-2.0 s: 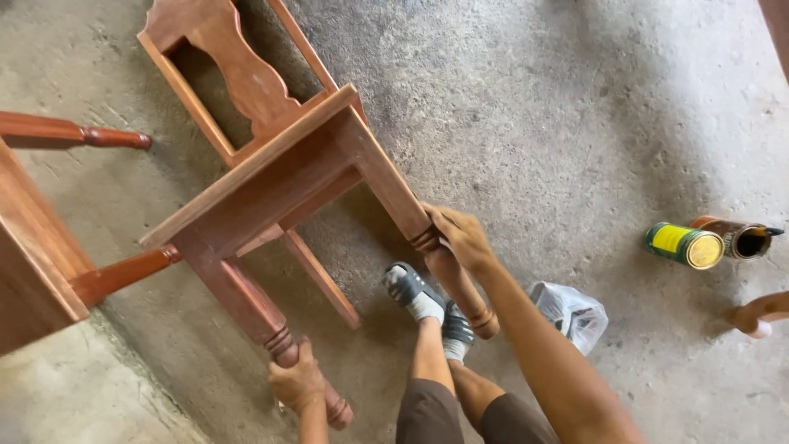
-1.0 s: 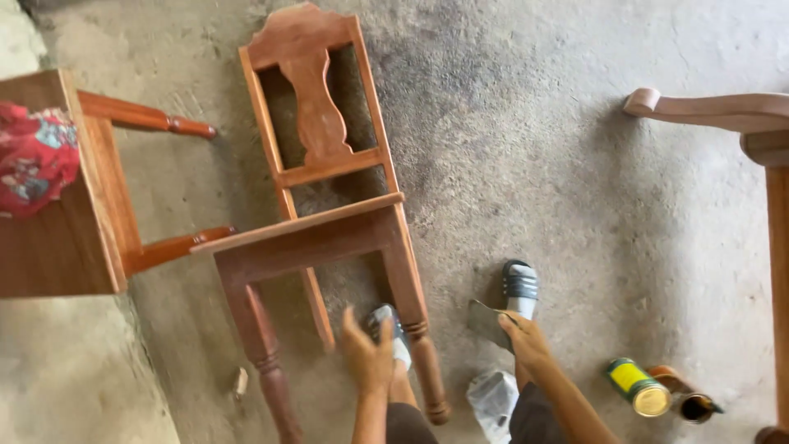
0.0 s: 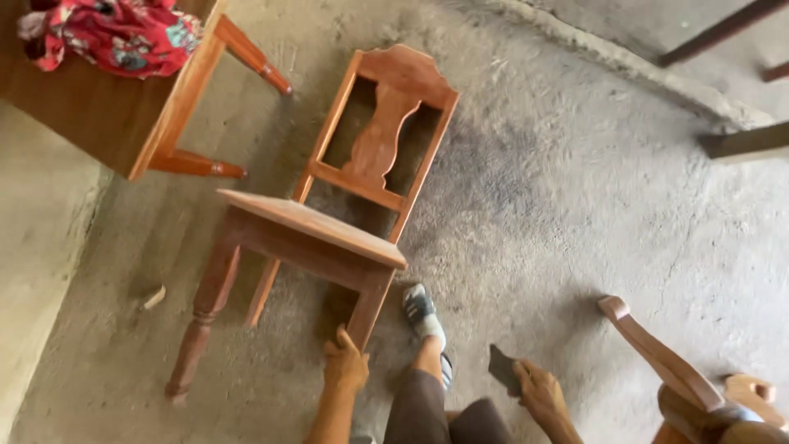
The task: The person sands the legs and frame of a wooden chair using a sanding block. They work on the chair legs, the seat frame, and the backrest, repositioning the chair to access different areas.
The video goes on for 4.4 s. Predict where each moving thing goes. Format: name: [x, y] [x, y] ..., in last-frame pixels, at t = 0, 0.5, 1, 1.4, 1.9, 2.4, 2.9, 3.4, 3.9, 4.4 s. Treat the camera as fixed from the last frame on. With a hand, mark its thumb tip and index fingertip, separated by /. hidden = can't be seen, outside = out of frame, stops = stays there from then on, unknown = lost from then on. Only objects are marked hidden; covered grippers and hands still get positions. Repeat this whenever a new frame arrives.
wooden chair with carved backrest: [323, 241] [314, 228] [324, 238] [331, 239] [327, 228] [333, 227] [324, 218] [355, 201] [346, 230] [344, 257]
dark gray sandpaper: [504, 369] [466, 257] [421, 176] [405, 197] [408, 201] [394, 203] [383, 194] [405, 171] [395, 183] [420, 224]
left hand: [366, 343]/[337, 317] [361, 347]/[333, 323] [362, 353]/[350, 347] [370, 342]/[346, 351] [371, 329]/[351, 310] [341, 332]/[323, 309] [287, 325]/[260, 308] [316, 303]/[284, 298] [288, 321]/[261, 312] [202, 296]/[203, 280]
right hand: [515, 356]/[512, 360] [473, 247]/[476, 251] [416, 164]/[423, 164] [396, 192]/[401, 190] [393, 195]/[396, 188] [391, 194]/[400, 194] [384, 187]/[401, 179] [412, 164]/[398, 165] [394, 174]/[399, 162] [418, 215]/[435, 200]

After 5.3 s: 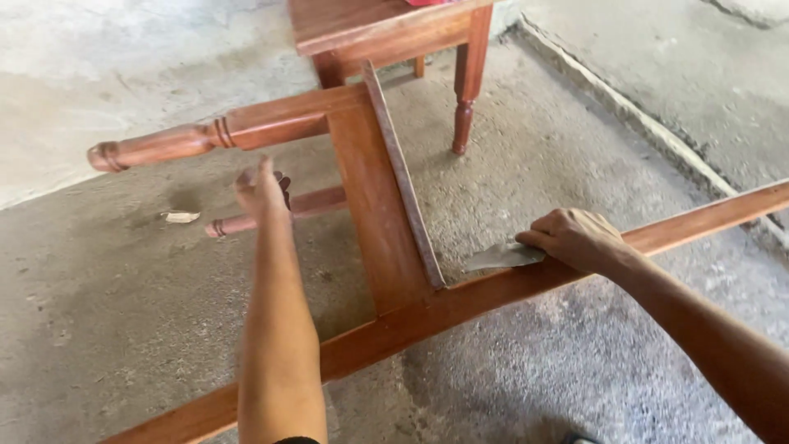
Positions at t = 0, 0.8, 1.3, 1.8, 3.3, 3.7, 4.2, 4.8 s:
wooden chair with carved backrest: [385, 247] [380, 229] [380, 229] [382, 209] [369, 217] [378, 208] [379, 205] [383, 205]
dark gray sandpaper: [505, 257] [446, 256] [299, 365] [265, 344] [163, 377] [194, 372] [206, 374] [204, 381]
left hand: [262, 157]/[253, 166] [371, 281]/[350, 236] [269, 351]/[273, 347] [71, 383]/[90, 371] [61, 417]/[50, 398] [66, 411]/[65, 385] [75, 406]/[76, 387] [108, 389]/[117, 366]
right hand: [521, 237]/[528, 247] [468, 239]/[489, 249] [319, 336]/[284, 328] [273, 355]/[242, 351] [164, 387]/[143, 391] [218, 370]/[186, 374] [232, 405]/[192, 384] [231, 396]/[195, 384]

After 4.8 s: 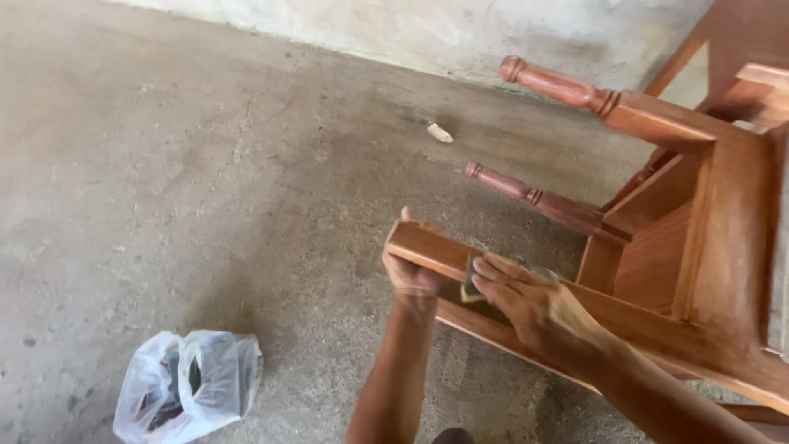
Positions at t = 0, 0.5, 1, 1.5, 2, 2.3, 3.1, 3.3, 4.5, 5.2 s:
wooden chair with carved backrest: [715, 265] [714, 264] [718, 266] [718, 269] [713, 272] [714, 268] [709, 282] [714, 283] [692, 255] [702, 261]
dark gray sandpaper: [487, 279] [406, 252] [394, 247] [420, 264] [436, 253] [427, 255] [497, 283] [597, 322] [405, 239] [403, 245]
left hand: [392, 225]/[409, 215] [393, 230]/[406, 224] [391, 233]/[409, 231] [390, 232]/[404, 224] [378, 256]/[404, 233] [399, 234]/[407, 229] [390, 228]/[397, 227] [388, 230]/[396, 228] [341, 258]/[401, 226] [343, 260]/[409, 231]
right hand: [495, 307]/[482, 276] [425, 263]/[403, 243] [400, 256]/[388, 236] [425, 294]/[402, 252] [432, 274]/[402, 255] [422, 278]/[394, 248] [535, 303]/[488, 277] [582, 349]/[564, 317] [403, 272]/[387, 262] [396, 277]/[381, 260]

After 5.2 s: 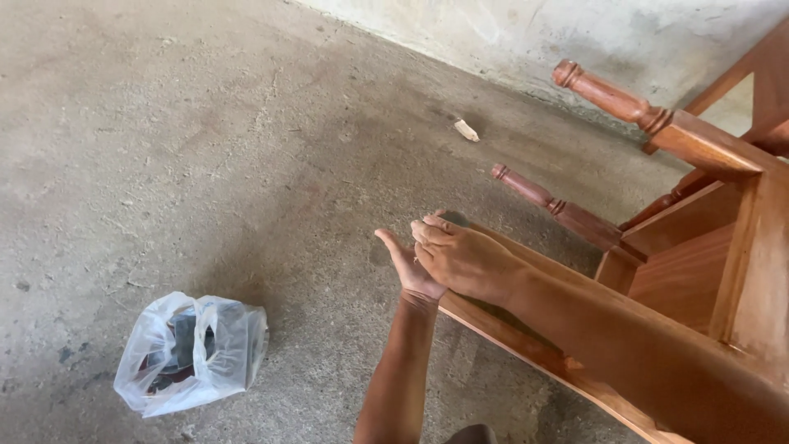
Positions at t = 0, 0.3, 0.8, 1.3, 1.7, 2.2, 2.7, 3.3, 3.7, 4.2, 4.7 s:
wooden chair with carved backrest: [740, 284] [751, 291] [761, 291] [763, 293] [761, 293] [769, 295] [767, 298] [763, 298] [766, 309] [737, 319] [646, 304]
dark gray sandpaper: [446, 226] [466, 232] [489, 243] [483, 238] [475, 233] [456, 233] [554, 284] [487, 244] [641, 333] [591, 310] [644, 331]
left hand: [375, 233]/[444, 214] [375, 227]/[446, 212] [375, 222]/[447, 213] [375, 220]/[446, 206] [377, 221]/[447, 211] [377, 222]/[448, 216] [434, 205]/[457, 207] [431, 210]/[459, 211] [479, 263]/[469, 229] [523, 282]/[528, 275] [411, 241]/[399, 213]
right hand: [434, 257]/[420, 238] [449, 263]/[437, 251] [478, 285]/[471, 274] [472, 281]/[462, 271] [461, 271]/[453, 266] [443, 260]/[433, 262] [563, 314]/[521, 284] [479, 269]/[458, 236] [676, 380]/[635, 336] [578, 306]/[595, 296] [621, 324]/[636, 320]

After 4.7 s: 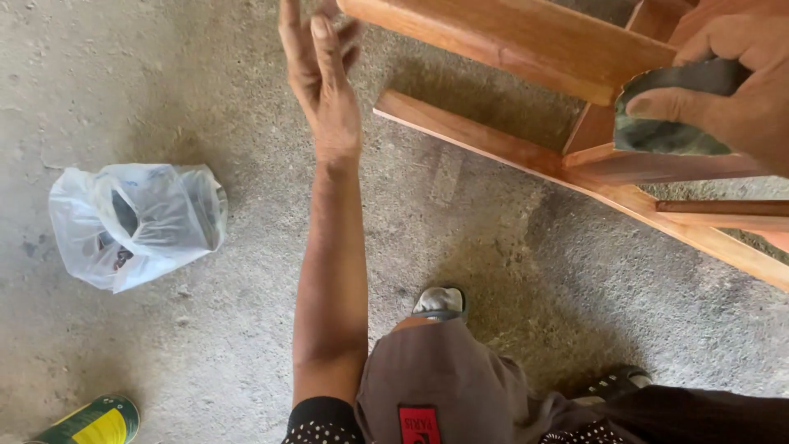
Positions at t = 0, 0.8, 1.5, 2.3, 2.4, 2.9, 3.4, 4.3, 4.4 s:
wooden chair with carved backrest: [690, 62] [701, 63] [644, 16] [684, 18] [691, 30] [705, 38] [740, 30] outside outside
dark gray sandpaper: [676, 109] [507, 55] [576, 72] [572, 77] [536, 57] [496, 61] outside [473, 46] [587, 71]
left hand: [315, 35]/outside outside outside outside outside outside outside stops
right hand: [642, 105]/[667, 94] [495, 56]/[535, 59] [549, 68]/[590, 86] [553, 67]/[599, 77] [524, 50]/[554, 65] [483, 61]/[532, 67] outside [497, 45]/[457, 17] [576, 89]/[567, 48]

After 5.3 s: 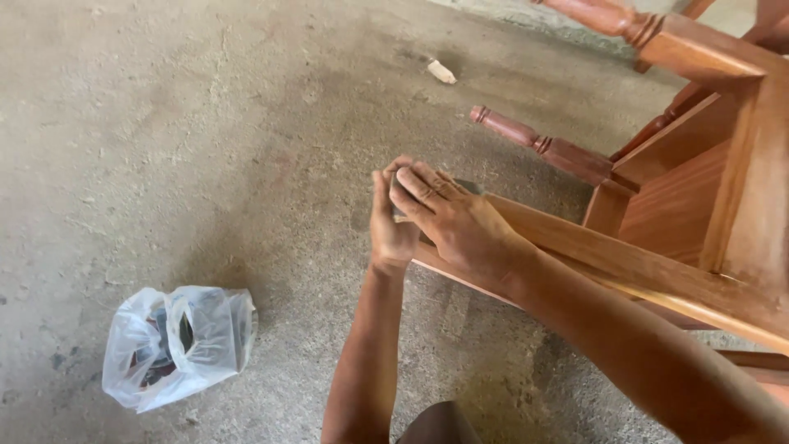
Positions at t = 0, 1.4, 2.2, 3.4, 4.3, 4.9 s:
wooden chair with carved backrest: [734, 228] [748, 234] [751, 229] [736, 239] [702, 238] [693, 241]
dark gray sandpaper: [425, 197] [437, 203] [403, 190] [709, 303] [699, 307] [781, 339]
left hand: [376, 170]/[414, 163] [387, 178]/[412, 167] [396, 185]/[416, 179] [495, 200]/[456, 222] [503, 194]/[463, 211] [497, 195]/[456, 211]
right hand: [419, 229]/[394, 184] [424, 251]/[421, 194] [408, 213]/[401, 170] [672, 321]/[653, 293] [676, 335]/[648, 298] [761, 358]/[715, 346]

